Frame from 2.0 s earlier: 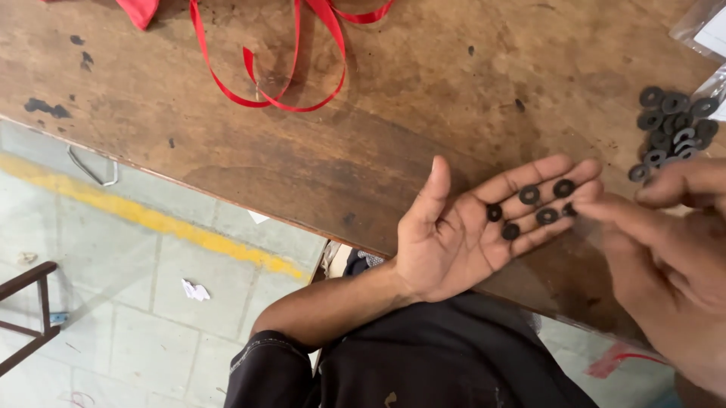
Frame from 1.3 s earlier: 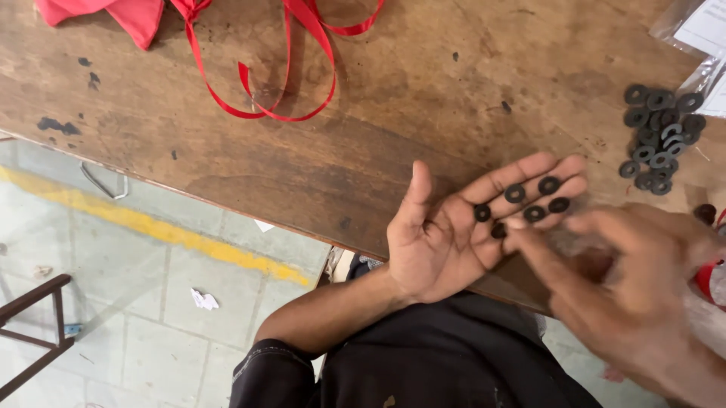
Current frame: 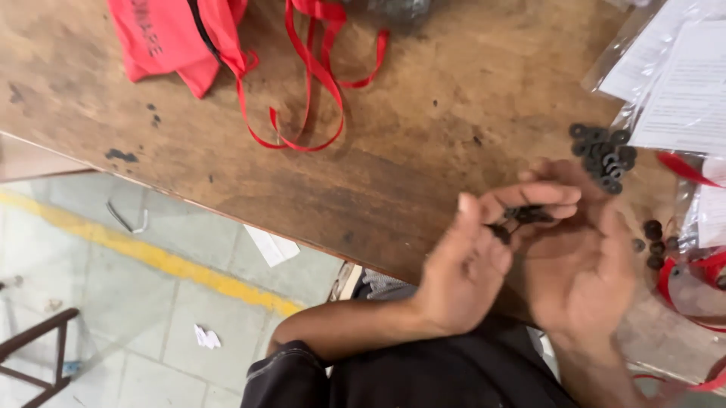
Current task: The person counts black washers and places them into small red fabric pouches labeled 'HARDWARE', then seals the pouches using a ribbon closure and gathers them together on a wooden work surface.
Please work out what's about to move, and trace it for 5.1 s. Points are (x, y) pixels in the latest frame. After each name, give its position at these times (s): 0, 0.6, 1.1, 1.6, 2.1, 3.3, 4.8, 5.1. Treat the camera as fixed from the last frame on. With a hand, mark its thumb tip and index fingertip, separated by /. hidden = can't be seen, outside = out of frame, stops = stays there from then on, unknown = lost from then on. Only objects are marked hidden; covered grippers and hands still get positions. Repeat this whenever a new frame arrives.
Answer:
handful of black washers: (522, 219) (511, 195) (511, 206) (528, 218) (559, 247) hidden hidden hidden
red HARDWARE pouch: (161, 34) (161, 34) outside (297, 106) (456, 158) (486, 190) (455, 125) (455, 125)
bagged instruction sheets: (686, 85) (686, 85) (686, 85) (686, 85) (686, 85) (686, 85) (572, 226) (584, 242)
left hand: (462, 189)/(552, 206) (463, 163)/(460, 117) outside (287, 154)/(285, 140) (491, 213)/(497, 193) (462, 196)/(465, 171) (571, 272)/(582, 227) (533, 254)/(572, 226)
right hand: (613, 201)/(568, 165) (558, 171)/(525, 158) (557, 180)/(512, 170) (582, 191)/(531, 181) (635, 210)/(540, 199) (659, 247)/(643, 174) outside (674, 329)/(691, 302)

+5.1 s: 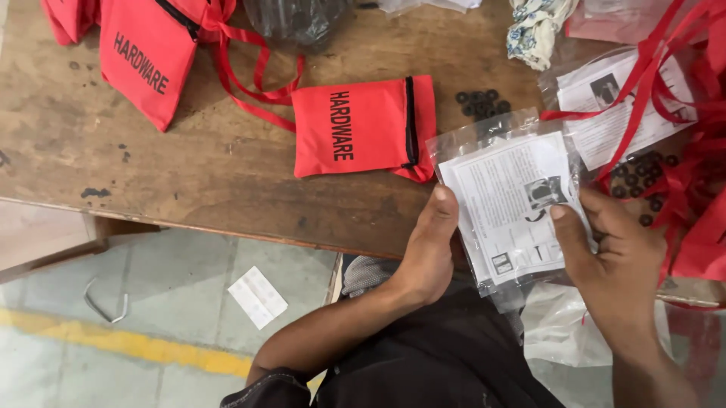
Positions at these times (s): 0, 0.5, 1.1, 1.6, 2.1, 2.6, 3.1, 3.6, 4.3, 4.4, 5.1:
red HARDWARE pouch: (363, 126) (363, 126) (363, 126) (363, 126) (363, 126) (363, 126) (385, 123) (390, 123) (377, 119) (374, 113) (405, 131)
bagged instruction sheets: (510, 209) (504, 223) (517, 229) (524, 250) (518, 256) (509, 241) (494, 158) (442, 179) (435, 174) (434, 165) (437, 153)
left hand: (448, 193)/(473, 173) (472, 206)/(480, 181) (500, 245)/(499, 190) (491, 227)/(504, 216) (464, 240)/(451, 239) (480, 219)/(474, 201) (424, 126)/(411, 126) (430, 138)/(422, 138) (430, 151)/(421, 143) (422, 144)/(416, 131) (442, 148)/(433, 136)
right hand: (558, 212)/(560, 190) (597, 274)/(560, 239) (493, 218)/(504, 181) (555, 222)/(559, 185) (544, 271)/(547, 231) (523, 259)/(535, 233) (532, 139)/(537, 119) (471, 155)/(467, 132) (442, 142)/(441, 123) (440, 139)/(459, 117) (470, 176)/(459, 140)

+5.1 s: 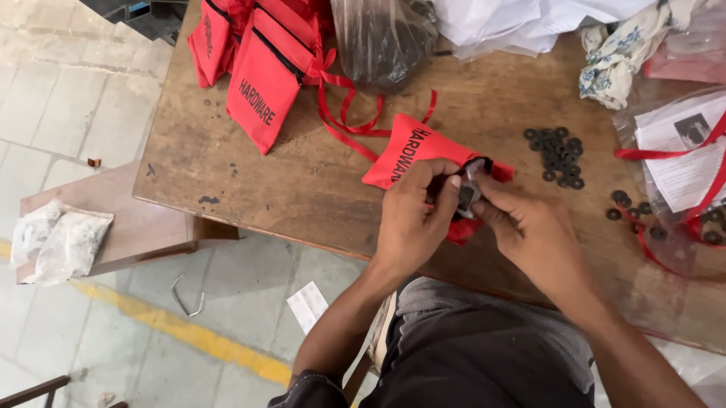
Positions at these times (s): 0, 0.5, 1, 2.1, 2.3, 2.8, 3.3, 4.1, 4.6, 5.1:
red HARDWARE pouch: (429, 161) (430, 178) (429, 175) (407, 202) (488, 186) outside hidden hidden hidden hidden
left hand: (455, 177)/(449, 166) (457, 182)/(459, 148) (458, 190)/(461, 148) (415, 259)/(409, 239) (392, 301)/(396, 273) (456, 304)/(471, 294) (464, 284)/(475, 277) (493, 277)/(504, 266) (505, 262)/(518, 239) (471, 227)/(480, 203)
right hand: (484, 206)/(476, 172) (475, 220)/(476, 208) (463, 251)/(443, 236) (459, 235)/(416, 199) (534, 223)/(543, 193) unknown

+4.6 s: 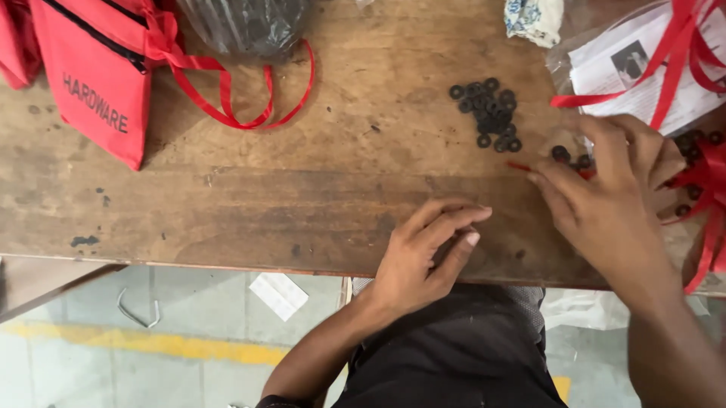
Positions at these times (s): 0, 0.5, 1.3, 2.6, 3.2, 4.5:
handful of black washers: hidden hidden (437, 175) (431, 181) (429, 172) (426, 200)
left hand: (473, 238)/(485, 210) (428, 205)/(437, 165) (377, 174)/(441, 157) (360, 173)/(433, 154) (359, 174)/(433, 153) (359, 176)/(437, 156)
right hand: (537, 187)/(545, 166) (522, 176)/(497, 148) (482, 168)/(480, 148) (498, 146)/(499, 129) (432, 218)/(424, 198) (445, 190)/(436, 173)

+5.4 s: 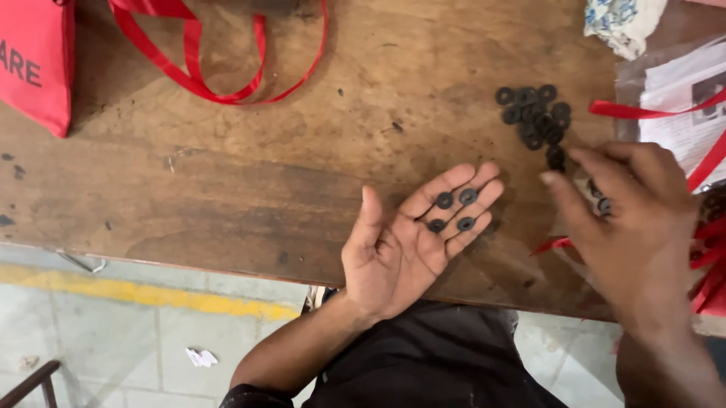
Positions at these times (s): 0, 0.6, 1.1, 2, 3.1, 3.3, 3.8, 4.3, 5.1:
handful of black washers: (454, 211) (450, 215) (439, 217) (429, 223) (431, 224) (429, 225) (430, 228) (444, 233) (438, 201)
left hand: (363, 184)/(470, 168) (363, 187)/(467, 168) (346, 187)/(459, 165) (326, 193)/(445, 162) (327, 195)/(448, 162) (327, 196)/(445, 163) (333, 197)/(446, 164) (408, 198)/(466, 224) (8, 37)/outside
right hand: (565, 170)/(580, 146) (567, 195)/(570, 181) (460, 275)/(451, 263) (517, 260)/(528, 248) (508, 270)/(456, 241) (509, 266)/(458, 227) (502, 255)/(459, 203) (519, 204)/(473, 174) (471, 168)/(425, 166)

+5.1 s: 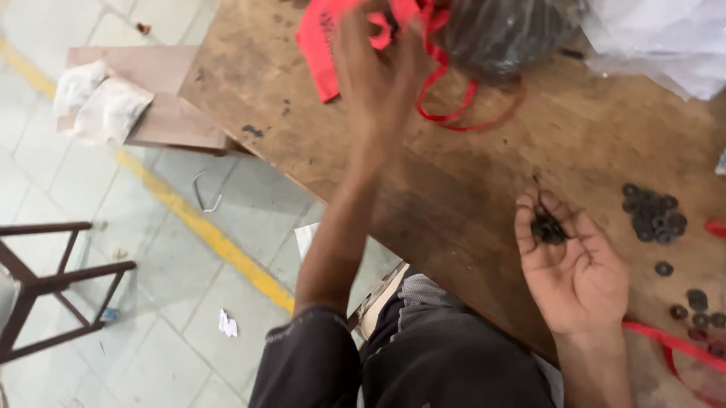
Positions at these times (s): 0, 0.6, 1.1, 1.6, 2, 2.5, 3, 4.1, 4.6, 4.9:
handful of black washers: (548, 228) (545, 230) (566, 257) hidden hidden hidden hidden hidden hidden hidden
red HARDWARE pouch: (338, 43) (355, 31) (502, 174) (538, 170) (518, 160) (518, 177) (495, 165) (480, 160) stops
bagged white instruction sheet: hidden hidden hidden hidden hidden hidden hidden (598, 211) (555, 254) (545, 235)
left hand: (413, 23)/(388, 4) (360, 57)/(358, 56) (513, 200)/(512, 191) (509, 180)/(512, 164) (483, 169)/(483, 152) (493, 169)/(489, 156) (504, 167)/(499, 155) (550, 223)/(599, 216) (493, 207)/(555, 223) (485, 207)/(552, 207)
right hand: (586, 212)/(551, 199) (581, 213)/(542, 201) (622, 241)/(568, 226) (636, 160)/(520, 145) (617, 141)/(480, 135) (603, 241)/(593, 207) unknown

